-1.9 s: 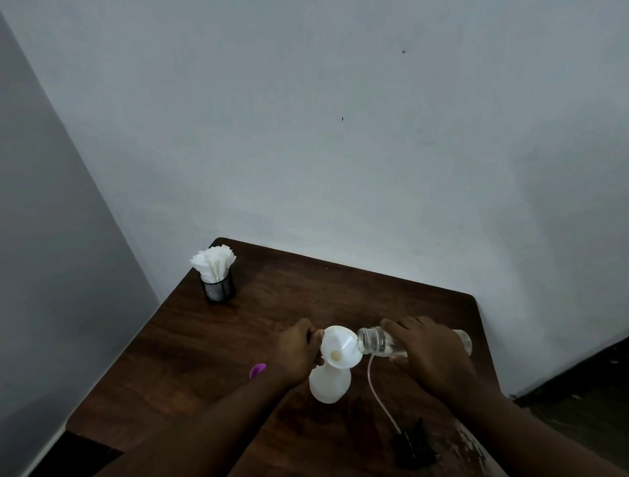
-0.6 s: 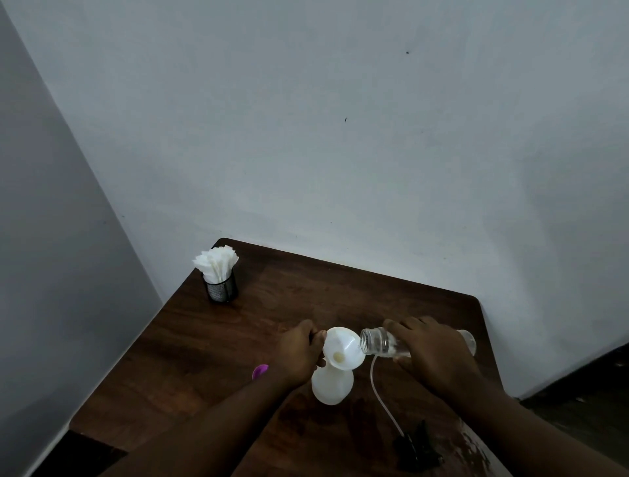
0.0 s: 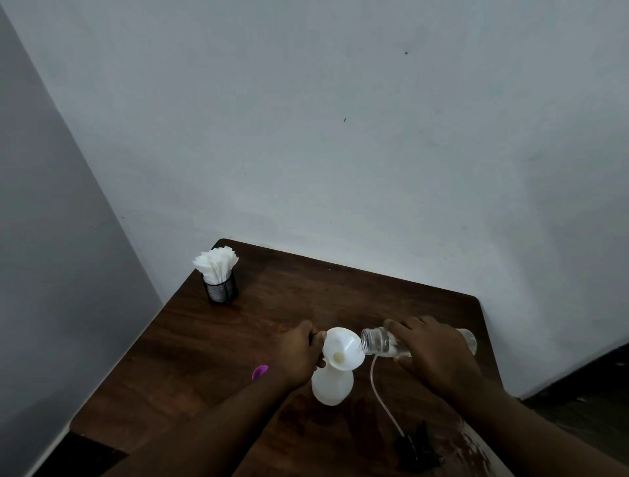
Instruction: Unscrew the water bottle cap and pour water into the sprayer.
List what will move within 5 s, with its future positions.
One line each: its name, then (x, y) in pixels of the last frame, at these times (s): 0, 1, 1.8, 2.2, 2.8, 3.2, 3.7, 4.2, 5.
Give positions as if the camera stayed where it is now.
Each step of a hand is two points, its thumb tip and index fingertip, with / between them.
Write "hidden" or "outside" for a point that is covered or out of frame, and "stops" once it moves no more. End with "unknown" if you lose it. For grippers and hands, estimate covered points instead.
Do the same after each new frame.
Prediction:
clear water bottle: (418, 342) (417, 344) (417, 343) (417, 343) (419, 342) (419, 342) (420, 342) (411, 345) (383, 320)
left hand: (323, 329)/(317, 343) (322, 329)/(317, 343) (322, 331)/(316, 345) (322, 330)/(317, 345) (322, 331)/(317, 344) (322, 331)/(317, 344) (321, 332)/(317, 345) (321, 332)/(314, 345) (281, 360)/(282, 341)
right hand: (398, 368)/(390, 331) (397, 368)/(389, 331) (399, 367)/(389, 332) (398, 366)/(389, 331) (399, 364)/(389, 330) (400, 367)/(390, 331) (397, 363)/(389, 330) (392, 365)/(386, 326) (370, 323)/(380, 304)

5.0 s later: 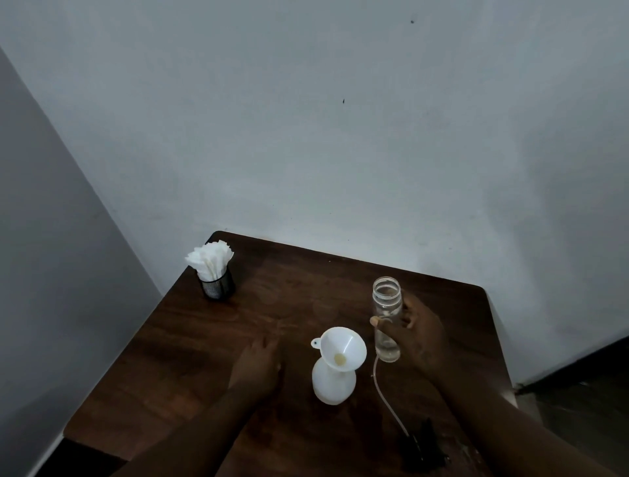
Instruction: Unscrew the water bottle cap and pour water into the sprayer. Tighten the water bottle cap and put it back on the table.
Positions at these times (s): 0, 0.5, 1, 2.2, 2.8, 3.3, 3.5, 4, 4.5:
clear water bottle: (387, 321) (372, 304) (368, 299) (385, 298) (386, 305) stops
purple bottle cap: hidden hidden (290, 313) (387, 254) (387, 259) (391, 258) stops
left hand: (280, 361)/(281, 340) (274, 384)/(275, 359) (298, 327)/(296, 306) (380, 266)/(382, 234) (403, 264)/(379, 245) (399, 270)/(386, 230) (405, 276)/(385, 223) (401, 264)/(370, 220) (408, 267)/(380, 224)
right hand: (373, 324)/(384, 303) (360, 306)/(373, 288) (354, 301)/(367, 279) (368, 292)/(379, 267) (368, 297)/(378, 272) stops

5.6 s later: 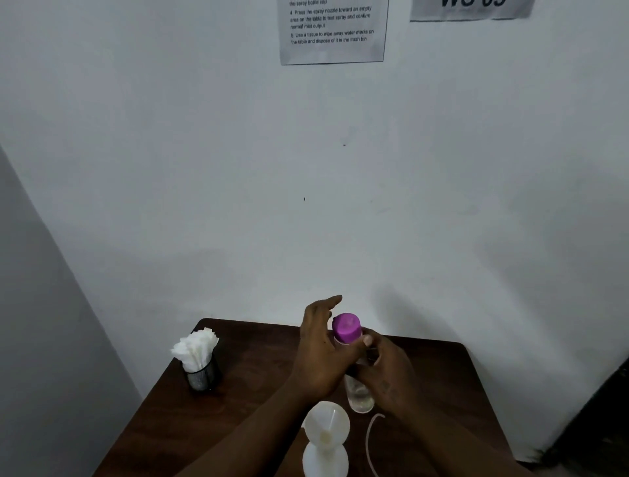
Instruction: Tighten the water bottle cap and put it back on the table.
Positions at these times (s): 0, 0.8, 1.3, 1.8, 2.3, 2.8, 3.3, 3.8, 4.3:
clear water bottle: (355, 375) (358, 371) (355, 370) (355, 370) (360, 365) (334, 358) (267, 361) (253, 358) (251, 358)
purple bottle cap: (346, 327) (353, 323) (353, 323) (356, 324) (361, 324) (340, 321) (265, 327) (247, 330) (246, 330)
left hand: (369, 339)/(341, 296) (366, 333)/(343, 292) (373, 339)/(351, 294) (368, 337)/(345, 307) (351, 328)/(353, 312) (345, 336)/(332, 309) (261, 337)/(257, 320) (242, 339)/(239, 324) (234, 335)/(227, 321)
right hand: (339, 361)/(349, 338) (340, 359)/(351, 334) (337, 359)/(347, 335) (340, 360)/(348, 330) (350, 362)/(355, 329) (332, 358)/(329, 328) (263, 361)/(261, 329) (248, 357)/(248, 330) (262, 361)/(262, 335)

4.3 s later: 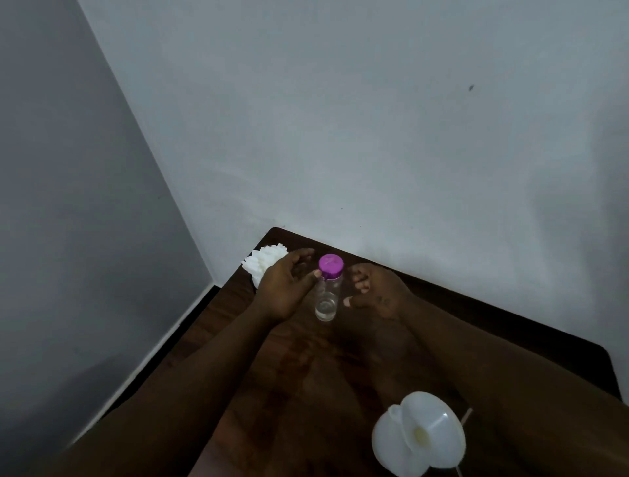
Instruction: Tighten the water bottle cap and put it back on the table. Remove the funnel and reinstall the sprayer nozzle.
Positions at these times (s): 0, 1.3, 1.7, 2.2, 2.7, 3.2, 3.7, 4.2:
white funnel: (431, 430) (437, 428) (440, 406) (412, 328) (392, 336) stops
left hand: (319, 272)/(311, 251) (396, 426)/(411, 411) (398, 395)/(409, 380) (387, 326)/(389, 320) (372, 330)/(374, 328) (368, 329)/(372, 329) (370, 394)/(373, 391) outside
right hand: (345, 308)/(348, 275) (466, 435)/(459, 403) (466, 426)/(470, 387) (431, 337)/(433, 328) (403, 344)/(408, 343) (411, 348)/(418, 350) (513, 417)/(506, 410) outside

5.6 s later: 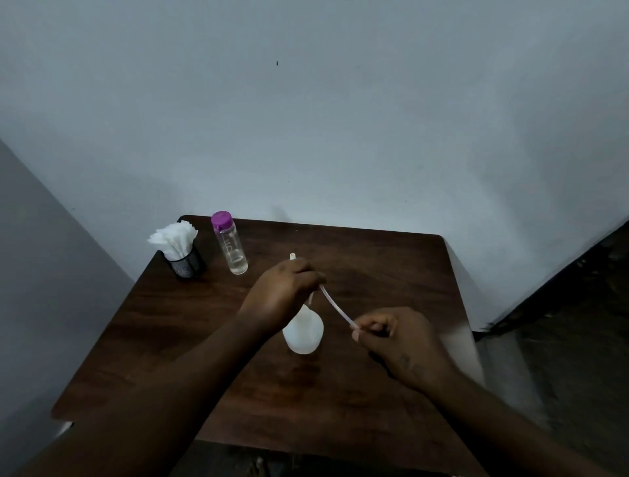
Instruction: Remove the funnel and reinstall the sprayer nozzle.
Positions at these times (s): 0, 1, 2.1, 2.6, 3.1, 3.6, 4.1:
black sprayer nozzle with tube: (378, 339) (380, 314) (295, 301) (296, 307) (294, 304) (292, 303) (298, 302)
left hand: (311, 289)/(325, 279) (298, 300)/(301, 300) (311, 320)/(298, 314) (309, 327)/(297, 312) (311, 329)/(299, 316) (303, 318)/(294, 296) (300, 312)/(294, 299)
right hand: (355, 334)/(352, 331) (358, 319)/(350, 310) (299, 308)/(289, 301) (304, 312)/(302, 300) (299, 313)/(300, 304) (289, 313)/(300, 299) (297, 313)/(298, 296)

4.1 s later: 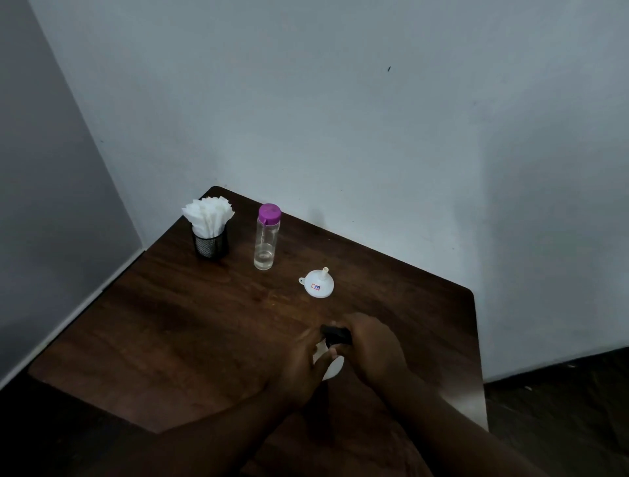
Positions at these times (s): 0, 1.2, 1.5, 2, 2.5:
right hand: (329, 345)/(332, 324) (328, 351)/(338, 340) stops

